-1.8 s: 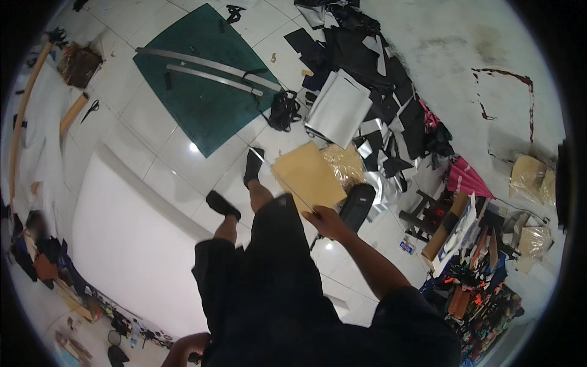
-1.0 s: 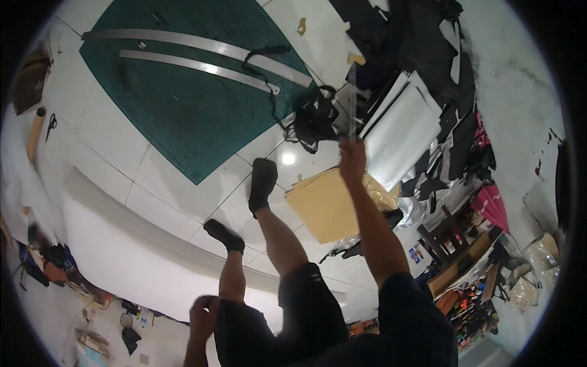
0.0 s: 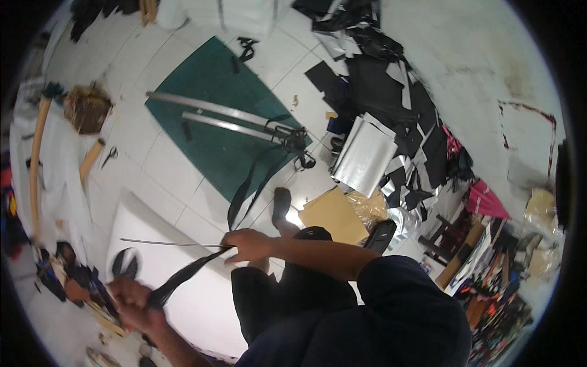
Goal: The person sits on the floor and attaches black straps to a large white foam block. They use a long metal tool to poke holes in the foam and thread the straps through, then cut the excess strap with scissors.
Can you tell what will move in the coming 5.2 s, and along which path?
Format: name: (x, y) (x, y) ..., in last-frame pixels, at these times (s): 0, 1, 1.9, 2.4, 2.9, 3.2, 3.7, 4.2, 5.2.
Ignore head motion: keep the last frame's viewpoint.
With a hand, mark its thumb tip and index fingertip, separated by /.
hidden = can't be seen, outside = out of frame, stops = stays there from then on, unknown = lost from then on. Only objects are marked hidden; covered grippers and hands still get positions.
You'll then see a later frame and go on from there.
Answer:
long red-handled screwdriver: (179, 244) (72, 218) (115, 144) (109, 151) (110, 145) (100, 166) (118, 231) (210, 328) (335, 348)
long black strap: (188, 271) (137, 218) (196, 275) (173, 219) (167, 165) (178, 174) (254, 295) (357, 310) (413, 287)
large black scissors: (110, 156) (110, 156) (110, 156) (110, 156) (113, 158) (107, 160) (125, 218) (209, 322) (336, 347)
left hand: (108, 288)/(118, 296) (136, 240)/(139, 233) (199, 283)/(205, 284) (164, 208)/(176, 209) (159, 172)/(171, 168) (165, 187)/(178, 182) (264, 321)/(266, 317) (373, 325)/(374, 319) (405, 301)/(419, 295)
right hand: (229, 263)/(222, 246) (115, 235)/(106, 217) (123, 142)/(134, 131) (121, 149)/(120, 144) (118, 149)/(118, 143) (107, 149)/(106, 143) (119, 207)/(117, 201) (201, 320)/(195, 316) (331, 347)/(329, 347)

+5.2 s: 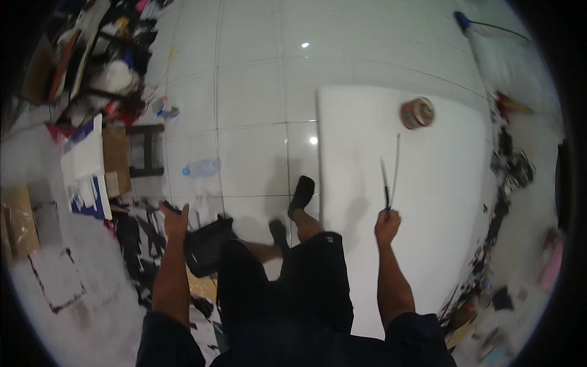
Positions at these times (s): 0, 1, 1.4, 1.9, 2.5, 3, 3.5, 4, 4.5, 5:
long red-handled screwdriver: (395, 179) (380, 143) (383, 171) (278, 103) (318, 108) (341, 110) (340, 105) (364, 122) (343, 108) (357, 112)
long black strap: (171, 208) (177, 190) (166, 184) (265, 132) (288, 106) (293, 107) (287, 97) (284, 93) (295, 105) (291, 95)
large black scissors: (386, 191) (360, 137) stops
left hand: (189, 204)/(159, 198) (148, 177)/(146, 191) (142, 185)/(138, 195) (261, 129)/(260, 132) (269, 64)/(266, 63) (256, 52)/(253, 43) (318, 114)/(321, 113) (278, 37)/(279, 41) (286, 97)/(297, 80) (334, 124)/(333, 123)
right hand: (384, 211)/(386, 217) (374, 163)/(377, 171) (370, 188)/(368, 199) (267, 145)/(273, 138) (306, 132)/(308, 133) (333, 131)/(332, 136) (327, 119)/(328, 122) (348, 133)/(348, 138) (332, 126)/(331, 130) (347, 129)/(348, 134)

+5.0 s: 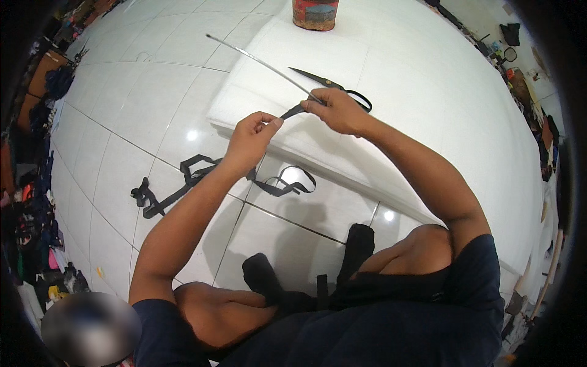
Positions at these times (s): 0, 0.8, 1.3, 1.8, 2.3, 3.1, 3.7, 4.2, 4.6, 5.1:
long red-handled screwdriver: (280, 73) (347, 119) (336, 122) (325, 112) (294, 105) (294, 103) (288, 87) (339, 23) (376, 98) (375, 100)
long black strap: (194, 176) (198, 179) (200, 181) (200, 181) (202, 182) (204, 179) (203, 180) (209, 182) (213, 180) (207, 178)
left hand: (283, 124)/(280, 125) (282, 131)/(276, 135) (284, 131)/(279, 135) (280, 136)/(275, 143) (257, 125)/(261, 138) (261, 115)/(259, 122) (253, 124)/(260, 124) (247, 133)/(270, 126) (278, 148)/(283, 147) (265, 171)/(262, 181)
right hand: (302, 104)/(312, 110) (415, 149)/(403, 130) (412, 141)/(390, 122) (379, 107)/(365, 97) (306, 80)/(306, 84) (300, 86)/(304, 88) (294, 66)/(307, 61) (414, 44)/(407, 34) (397, 131)/(403, 121) (273, 164)/(269, 169)

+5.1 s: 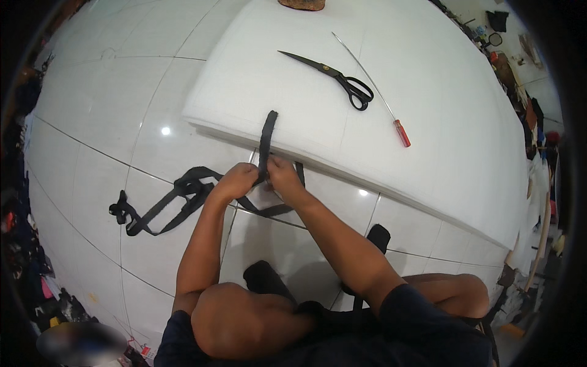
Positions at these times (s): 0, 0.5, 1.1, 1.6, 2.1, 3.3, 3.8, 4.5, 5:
long black strap: (191, 185) (189, 188) (190, 187) (187, 188) (188, 189) (190, 188) (247, 199) (245, 201) (192, 188)
left hand: (255, 171)/(253, 182) (273, 130)/(262, 122) (263, 134)/(261, 137) (267, 141)/(263, 138) (270, 137)/(267, 134) (263, 131)/(258, 137) (257, 139)/(257, 135) (243, 137)/(241, 134) (266, 138)/(262, 136)
right hand: (264, 162)/(259, 168) (268, 188)/(273, 190) (280, 142)/(278, 137) (267, 130)/(267, 125) (278, 122)/(283, 114) (274, 147)/(279, 142) (269, 137)/(269, 133) (258, 143)/(255, 136) (271, 138)/(273, 131)

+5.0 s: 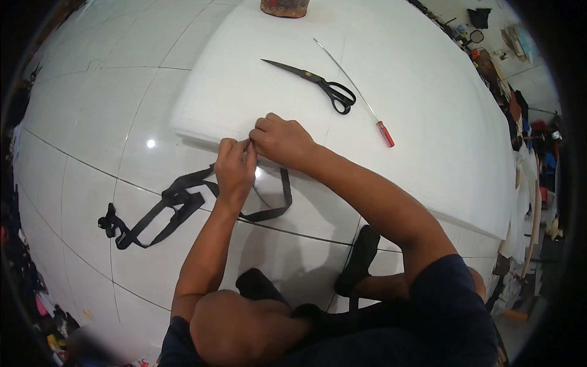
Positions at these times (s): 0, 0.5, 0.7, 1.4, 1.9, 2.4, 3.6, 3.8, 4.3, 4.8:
long black strap: (182, 196) (182, 197) (183, 195) (170, 199) (168, 206) (220, 197) (278, 216) (284, 218) (296, 213) (279, 210)
large black scissors: (319, 82) (319, 82) (319, 82) (327, 95) (314, 143) (334, 86) (385, 77) stops
left hand: (252, 145)/(248, 144) (250, 140)/(248, 141) (245, 147)/(243, 147) (227, 152)/(221, 155) (226, 144)/(218, 151) (212, 173)/(211, 181) (363, 175)/(358, 181) (373, 176)/(371, 182) (366, 176)/(358, 190) (363, 170)/(333, 181)
right hand: (257, 145)/(259, 137) (263, 142)/(262, 136) (268, 141)/(267, 135) (349, 125)/(350, 113) (333, 170)/(345, 142) (347, 110)/(357, 102) (402, 192)/(401, 180) (394, 179)/(388, 168) (370, 162)/(373, 157) (369, 128)/(370, 112)

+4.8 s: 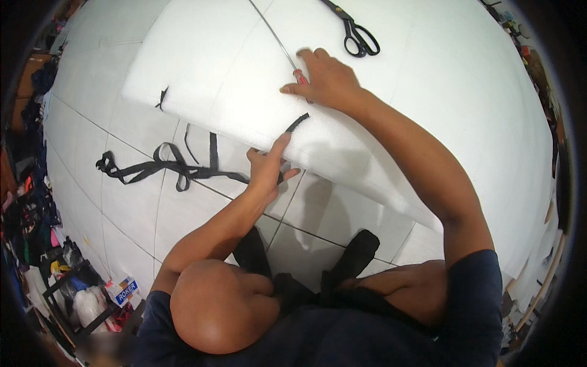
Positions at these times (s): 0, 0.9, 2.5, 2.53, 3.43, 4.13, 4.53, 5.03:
long red-handled screwdriver: (283, 49) (373, 156) (285, 117) (287, 118) (295, 113) outside (338, 60) (342, 63)
long black strap: (179, 168) (182, 169) (189, 170) (190, 169) (212, 160) (209, 162) (224, 157) (222, 160)
left hand: (288, 135)/(268, 145) (297, 131)/(271, 130) (264, 134)/(273, 138) (261, 134)/(272, 138) (269, 127)/(270, 125) (231, 137)/(267, 119) (262, 129)/(285, 123) (282, 169)/(281, 170)
right hand: (291, 81)/(303, 62) (465, 201)/(443, 181) (314, 98)/(310, 98) (314, 98)/(311, 98) (316, 97)/(317, 97) unknown

